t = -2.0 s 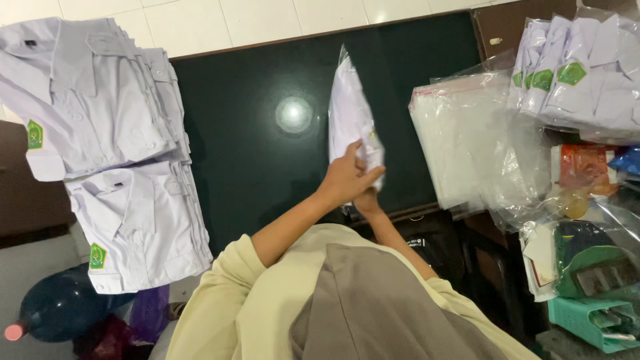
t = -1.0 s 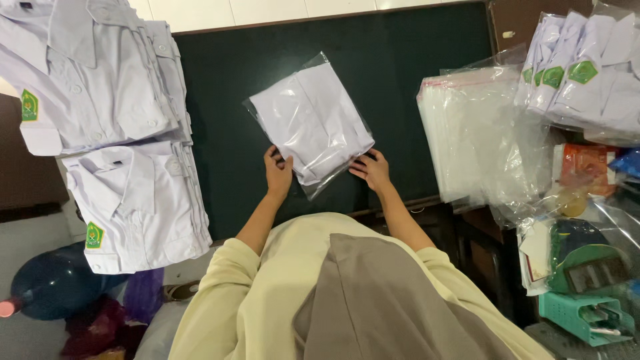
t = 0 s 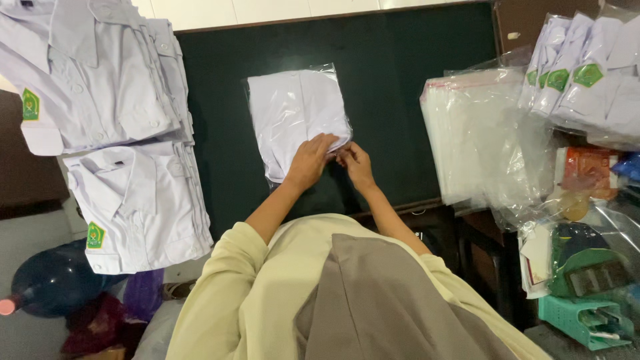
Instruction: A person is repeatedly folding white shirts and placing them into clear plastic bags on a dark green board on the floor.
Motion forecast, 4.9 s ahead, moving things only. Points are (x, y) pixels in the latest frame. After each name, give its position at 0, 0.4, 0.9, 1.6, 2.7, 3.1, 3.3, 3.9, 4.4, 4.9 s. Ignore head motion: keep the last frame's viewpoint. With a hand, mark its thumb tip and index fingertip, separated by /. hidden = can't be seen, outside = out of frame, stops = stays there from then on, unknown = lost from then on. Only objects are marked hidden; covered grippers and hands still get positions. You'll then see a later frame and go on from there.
white shirt in clear plastic bag: (298, 122) (301, 119) (302, 119) (303, 123) (307, 125) (306, 128) (307, 126) (303, 127) (328, 160) (297, 102)
left hand: (336, 160)/(339, 140) (336, 157)/(343, 146) (340, 149)/(348, 141) (316, 208)/(336, 194) (321, 210)/(335, 196) (318, 210)/(324, 203) (315, 209)/(320, 202) (294, 179)/(284, 176) (288, 167)/(287, 177) (279, 151)/(268, 152)
right hand: (341, 155)/(337, 156) (353, 149)/(356, 151) (349, 161)/(355, 152) (340, 161)/(340, 163) (347, 160)/(350, 168) (328, 168)/(335, 141) (330, 170)/(335, 144) (345, 159)/(362, 158) (378, 156)/(393, 153) (365, 140)/(374, 124)

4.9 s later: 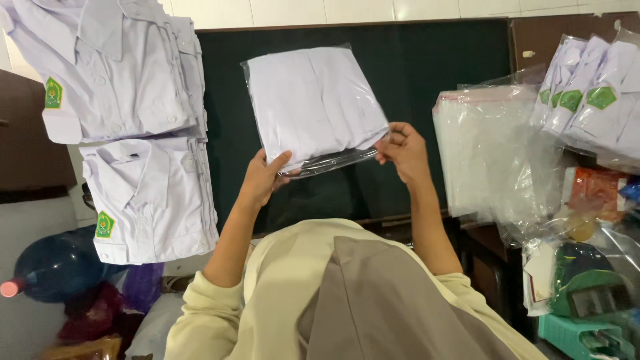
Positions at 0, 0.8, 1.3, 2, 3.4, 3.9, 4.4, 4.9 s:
white shirt in clear plastic bag: (313, 108) (305, 132) (303, 129) (305, 138) (311, 145) (312, 144) (309, 140) (305, 140)
left hand: (293, 156)/(282, 155) (339, 189)/(353, 168) (354, 164)/(367, 152) (299, 210)/(311, 196) (293, 198)/(289, 201) (285, 196)/(275, 198) (292, 187)/(298, 181) (279, 187)/(290, 183)
right hand: (377, 149)/(387, 133) (371, 174)/(369, 176) (369, 174)/(364, 176) (361, 200)/(359, 190) (358, 184)/(359, 185) (360, 186)/(365, 184) (314, 209)/(307, 197) (321, 200)/(316, 177)

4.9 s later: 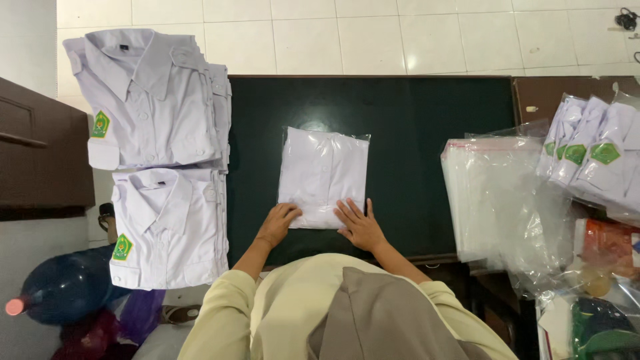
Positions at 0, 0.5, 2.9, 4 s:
folded white shirt with green badge: (166, 228) (166, 228) (169, 224) (249, 227)
left hand: (294, 220)/(305, 217) (288, 236)/(294, 226) (217, 274)/(213, 275) (294, 277)/(302, 273)
right hand: (335, 236)/(331, 213) (349, 230)/(341, 212) (532, 217)/(541, 210) (289, 230)/(287, 213)

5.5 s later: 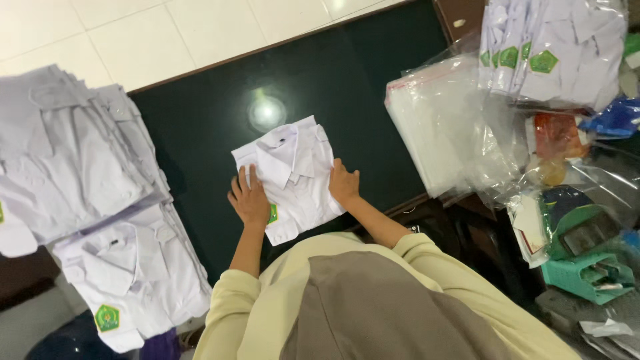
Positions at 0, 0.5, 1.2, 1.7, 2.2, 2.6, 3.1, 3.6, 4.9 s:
folded white shirt with green badge: (290, 180) (295, 182) (295, 182) (295, 182) (295, 182) (295, 182) (295, 182) (292, 182) (354, 170)
clear plastic bag: hidden (456, 124) (440, 123) (273, 145) (257, 174) (244, 195) (247, 196) (237, 198) (242, 199)
left hand: (259, 190)/(252, 173) (229, 234)/(220, 219) (264, 227)/(260, 218) (274, 204)/(279, 199) (230, 226)/(239, 221) (285, 249)/(275, 229) (264, 250)/(265, 237) (262, 268)/(261, 244) (329, 176)/(322, 185)
right hand: (334, 176)/(335, 173) (460, 155)/(474, 142) (433, 137)/(433, 146) (304, 202)/(310, 187) (285, 195)/(276, 199) (274, 256)/(279, 244) (287, 227)/(272, 217) (315, 185)/(335, 159) (379, 179)/(400, 159)

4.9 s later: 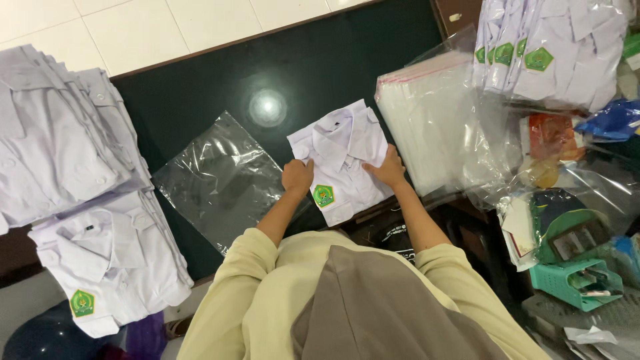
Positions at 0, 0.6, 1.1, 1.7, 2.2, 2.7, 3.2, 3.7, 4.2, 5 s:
folded white shirt with green badge: (342, 162) (344, 161) (344, 162) (346, 160) (336, 172) (359, 161) (358, 165) (321, 200) (313, 192) (312, 167)
clear plastic bag: (220, 185) (220, 185) (220, 185) (220, 185) (220, 185) (230, 191) (234, 163) (242, 152) (247, 160) (312, 139)
left hand: (314, 165)/(306, 175) (302, 160)/(298, 165) (305, 147)/(301, 155) (331, 148)/(312, 148) (332, 178)/(314, 167) (256, 247)/(253, 231) (263, 209)/(252, 206) (271, 193)/(268, 177) (296, 205)/(294, 179) (312, 183)/(268, 155)
right hand: (364, 171)/(387, 151) (371, 142)/(387, 138) (373, 126)/(376, 126) (351, 148)/(367, 130) (324, 189)/(340, 158) (354, 161)/(365, 153) (355, 164)/(367, 154) (315, 214)/(316, 195) (306, 204)/(304, 187) (316, 165)/(314, 151)

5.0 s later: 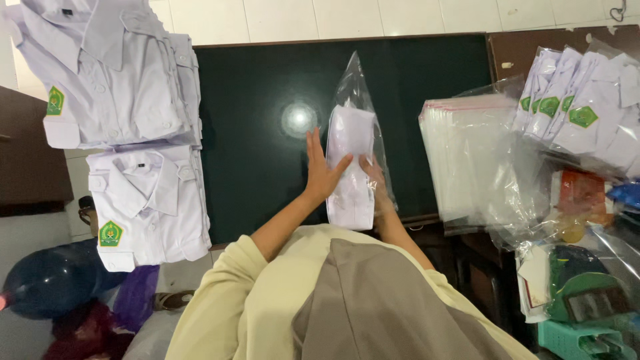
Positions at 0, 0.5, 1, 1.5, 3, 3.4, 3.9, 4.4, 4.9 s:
folded white shirt with green badge: (351, 165) (393, 138) (364, 138) (334, 151) (347, 169) (350, 168) (339, 160) (348, 160) (348, 156)
clear plastic bag: (358, 140) (403, 135) (365, 139) (336, 149) (349, 168) (350, 168) (339, 161) (348, 162) (348, 162)
left hand: (358, 169)/(324, 136) (381, 199)/(352, 150) (316, 167)/(330, 182) (338, 192)/(337, 191) (328, 205)/(329, 208) (327, 191)/(323, 200) (326, 204)/(307, 192) (338, 203)/(322, 194) (329, 194)/(319, 193)
right hand: (358, 162)/(358, 151) (377, 152)/(386, 138) (364, 142)/(377, 127) (329, 150)/(341, 128) (366, 188)/(366, 160) (340, 188)/(338, 168) (307, 168)/(300, 151) (343, 173)/(365, 150) (331, 198)/(326, 175)

